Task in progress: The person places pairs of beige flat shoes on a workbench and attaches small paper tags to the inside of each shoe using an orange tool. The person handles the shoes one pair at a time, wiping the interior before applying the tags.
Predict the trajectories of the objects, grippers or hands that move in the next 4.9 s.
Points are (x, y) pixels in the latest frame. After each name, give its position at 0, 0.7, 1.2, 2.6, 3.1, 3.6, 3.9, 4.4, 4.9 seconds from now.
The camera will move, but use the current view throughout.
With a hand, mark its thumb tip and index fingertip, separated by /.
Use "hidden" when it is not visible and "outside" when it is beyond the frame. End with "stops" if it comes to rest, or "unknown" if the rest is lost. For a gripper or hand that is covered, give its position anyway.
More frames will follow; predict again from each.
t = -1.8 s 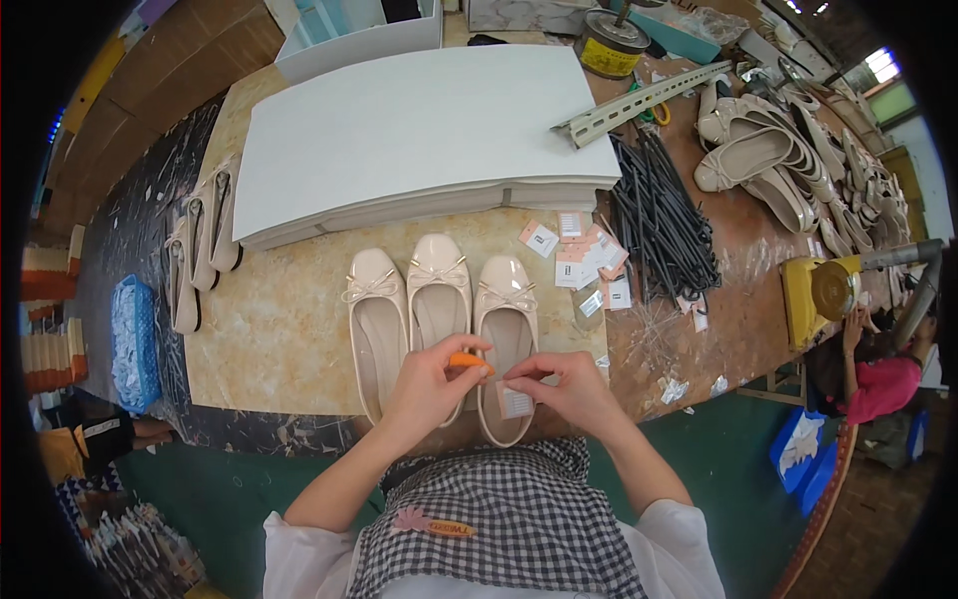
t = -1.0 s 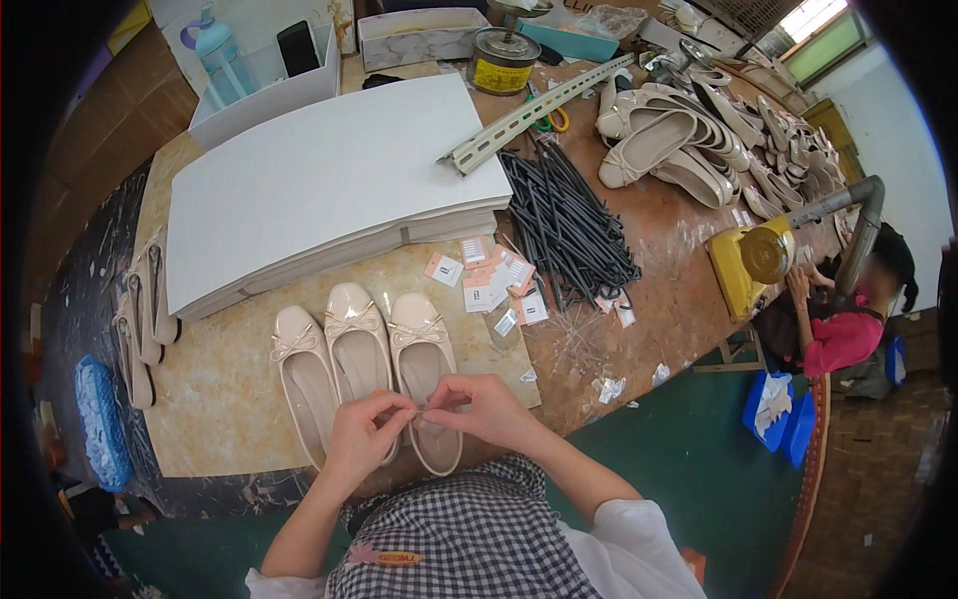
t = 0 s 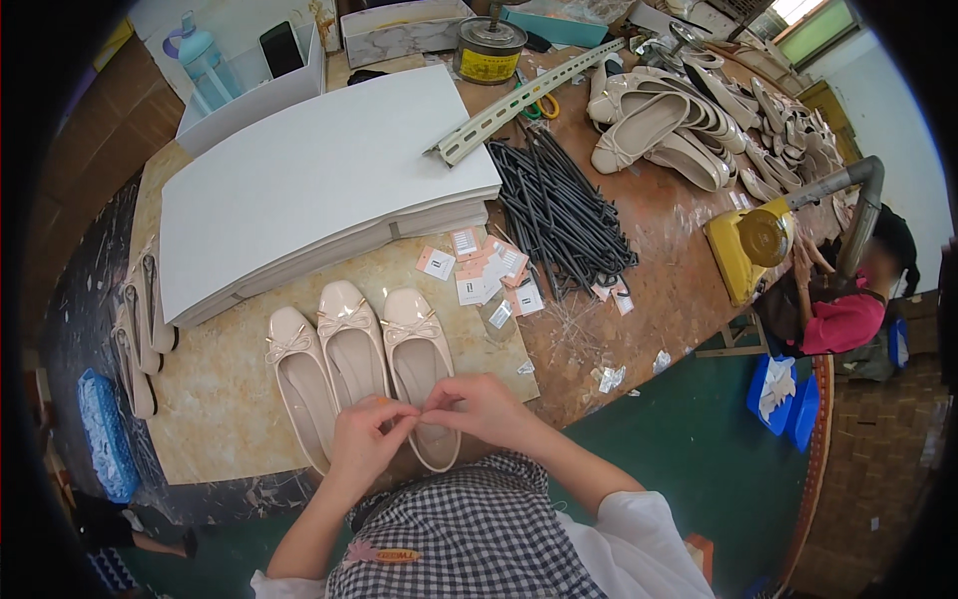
left hand: (411, 421)/(410, 411) (463, 305)/(458, 288) (486, 309)/(479, 301) (367, 423)/(355, 412) (355, 385)/(347, 371) (349, 410)/(342, 396) (345, 407)/(341, 391) stops
right hand: (433, 412)/(440, 404) (529, 327)/(534, 318) (522, 323)/(517, 312) (378, 402)/(372, 394) (372, 372)/(371, 364) (370, 374)/(371, 367) (370, 381)/(374, 378) (366, 384)/(365, 379) (366, 384)/(367, 382)

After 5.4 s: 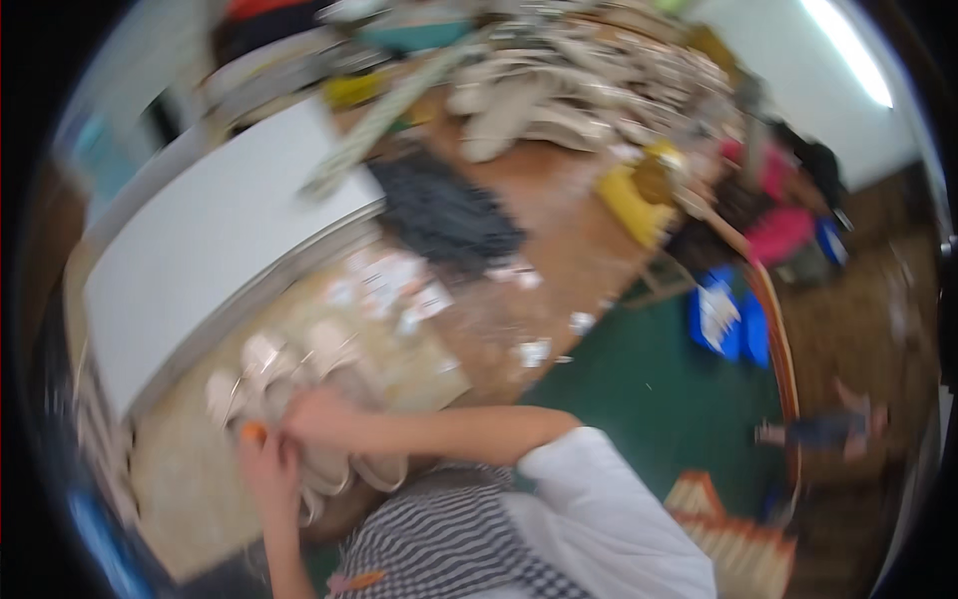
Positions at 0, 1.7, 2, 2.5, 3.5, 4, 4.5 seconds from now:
beige flat shoe with bow: (295, 404) (284, 387) (297, 396) (295, 393) (295, 393) (295, 393) hidden
left hand: (289, 441)/(278, 430) (287, 424)/(283, 422) (301, 445)/(292, 426) (339, 481)/(323, 469) (373, 445)/(375, 430) (441, 420)/(438, 417) (346, 287)/(353, 262)
right hand: (304, 427)/(299, 422) (288, 424)/(291, 411) (321, 424)/(321, 415) (509, 354)/(504, 346) (528, 339)/(533, 334) (464, 349)/(451, 345) (460, 360)/(453, 350)

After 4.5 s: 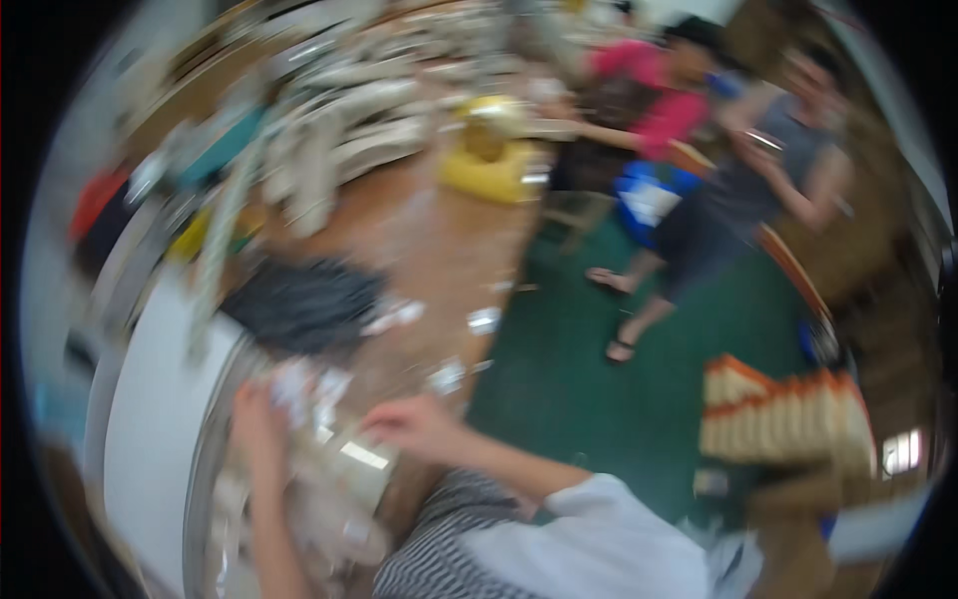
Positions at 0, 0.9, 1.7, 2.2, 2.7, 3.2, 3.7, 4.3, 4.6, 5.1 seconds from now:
left hand: (274, 411)/(267, 388) (331, 427)/(325, 418) (316, 423)/(313, 429) (307, 419)/(306, 414) (319, 429)/(319, 425) (322, 438)/(317, 439) (328, 450)/(325, 443) (327, 475)/(319, 480) (306, 560)/(298, 559) (307, 585)/(294, 579)
right hand: (375, 433)/(366, 425) (368, 433)/(368, 426) (355, 430)/(352, 424) (343, 429)/(346, 427) (347, 432)/(350, 428) (352, 434)/(343, 420) (344, 447)/(323, 424) (350, 476)/(345, 468) (328, 511)/(319, 507) (278, 552)/(277, 552)

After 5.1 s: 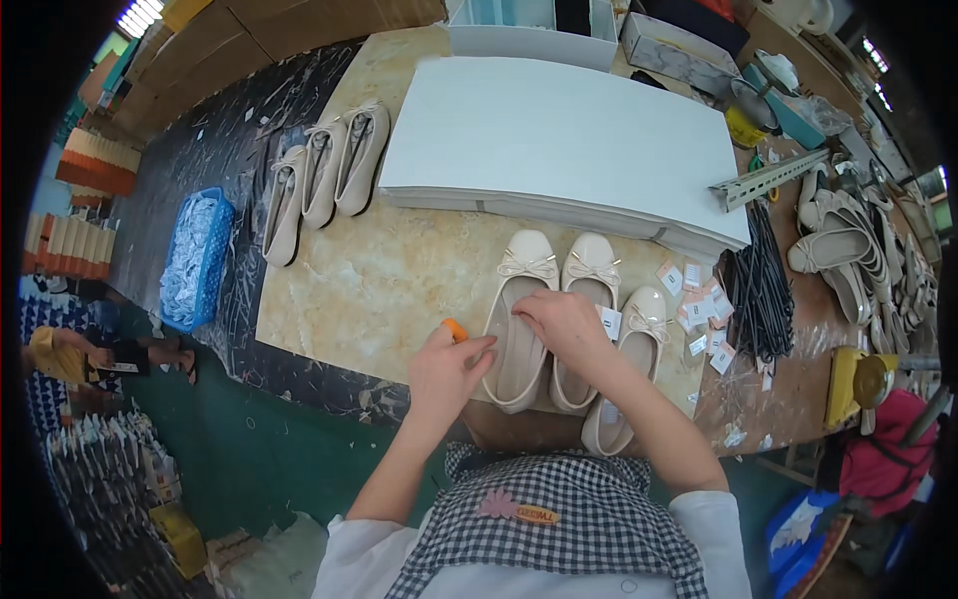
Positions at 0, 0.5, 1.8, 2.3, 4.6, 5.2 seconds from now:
beige flat shoe with bow: (519, 320) (517, 321) (501, 308) (501, 303) hidden hidden
left hand: (492, 355)/(492, 338) (492, 351)/(493, 332) (472, 313)/(471, 311) (486, 309)/(484, 309) (569, 122)/(556, 87) (566, 121)/(555, 87)
right hand: (527, 316)/(522, 313) (516, 329)/(515, 324) (502, 324)/(507, 315) (491, 318)/(501, 312) (630, 365)/(639, 351) (634, 364)/(641, 353)

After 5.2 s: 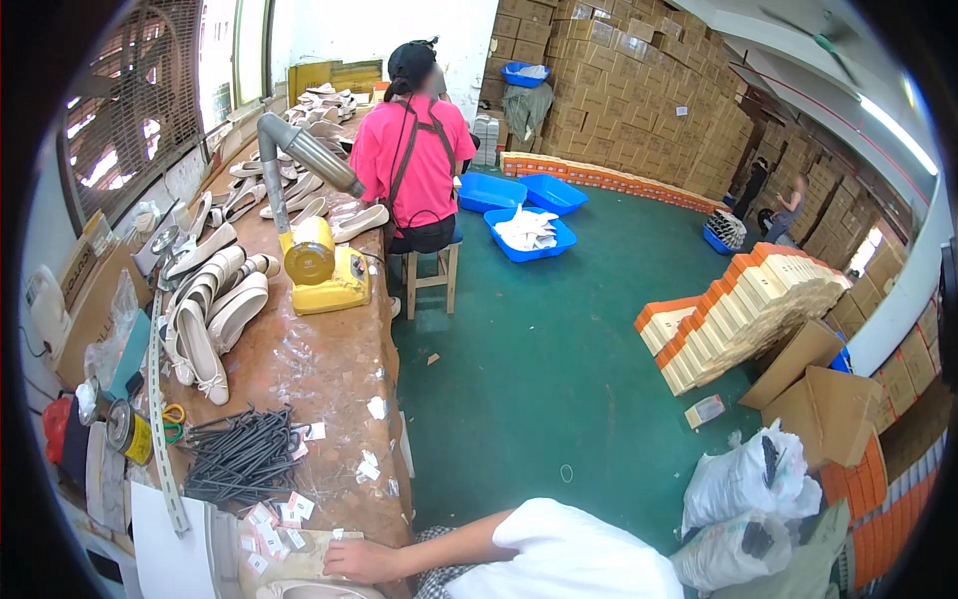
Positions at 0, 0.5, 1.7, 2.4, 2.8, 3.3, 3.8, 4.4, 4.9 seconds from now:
white stuffing paper: hidden hidden (335, 592) (309, 596) (295, 598) stops
left hand: outside outside (390, 587)/(369, 589) (316, 593)/(278, 592) outside outside outside outside outside
right hand: (340, 576)/(329, 572) (337, 574)/(323, 569) (340, 578)/(319, 576) (300, 574)/(270, 561) (298, 573)/(269, 553) outside outside outside outside

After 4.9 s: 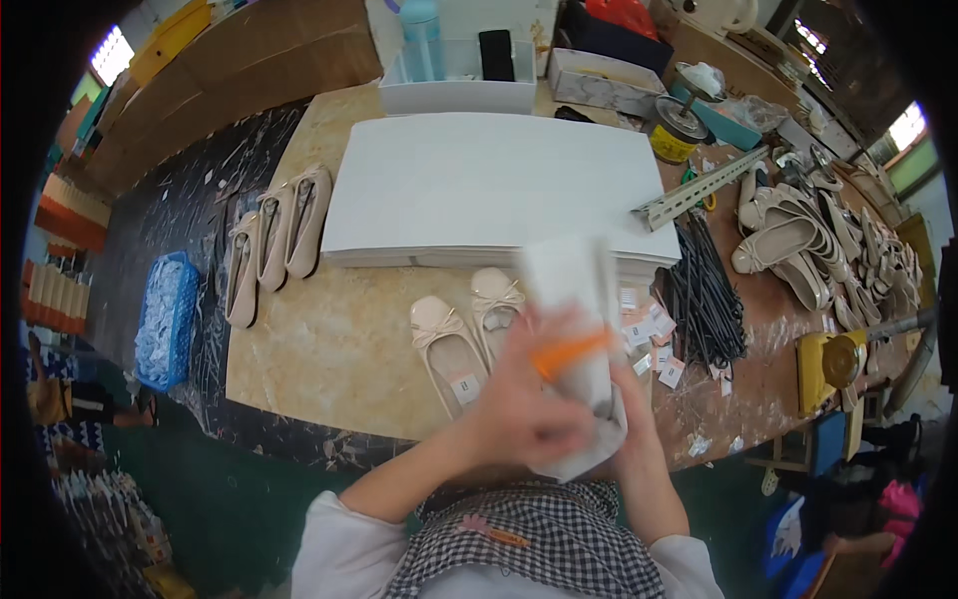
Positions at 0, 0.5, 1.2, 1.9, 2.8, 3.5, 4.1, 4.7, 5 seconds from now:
beige flat shoe with bow: (500, 329) (500, 329) (500, 329) (500, 329) (500, 329) (497, 355) (483, 321) (482, 350) (400, 346)
beige flat shoe with bow: (452, 361) (450, 363) (458, 355) (471, 328) (476, 333) (349, 351) stops
small white and pink tag: (512, 383) (512, 383) (512, 383) (512, 383) (512, 383) (512, 383) (482, 371) hidden hidden
small white and pink tag: (465, 388) hidden hidden (469, 393) (495, 396) hidden hidden hidden hidden
white stuffing paper: (498, 319) (498, 319) (498, 319) (498, 319) (498, 319) (498, 319) (480, 284) (475, 302) hidden
white stuffing paper: (576, 352) (482, 338) (477, 310) (472, 284) (468, 281) hidden hidden hidden hidden
black plastic support stick: hidden hidden hidden (688, 269) (498, 311) (340, 358) stops
black plastic support stick: hidden hidden hidden hidden hidden hidden (520, 332) (489, 356) (393, 348)
left hand: (585, 425)/(584, 409) (493, 401)/(480, 368) (490, 438)/(471, 399) (409, 348)/(483, 343) (443, 365)/(461, 331) (469, 367)/(459, 338) (447, 344)/(479, 325) (450, 376)/(472, 361) (491, 386)/(462, 348)
right hand: (592, 363)/(573, 347) (486, 371)/(475, 330) (454, 336)/(455, 285) (686, 306)/(692, 301) (506, 358)/(505, 332) (700, 274)/(707, 280) (550, 402)/(539, 367) (513, 385)/(512, 358) (709, 314)/(712, 306)

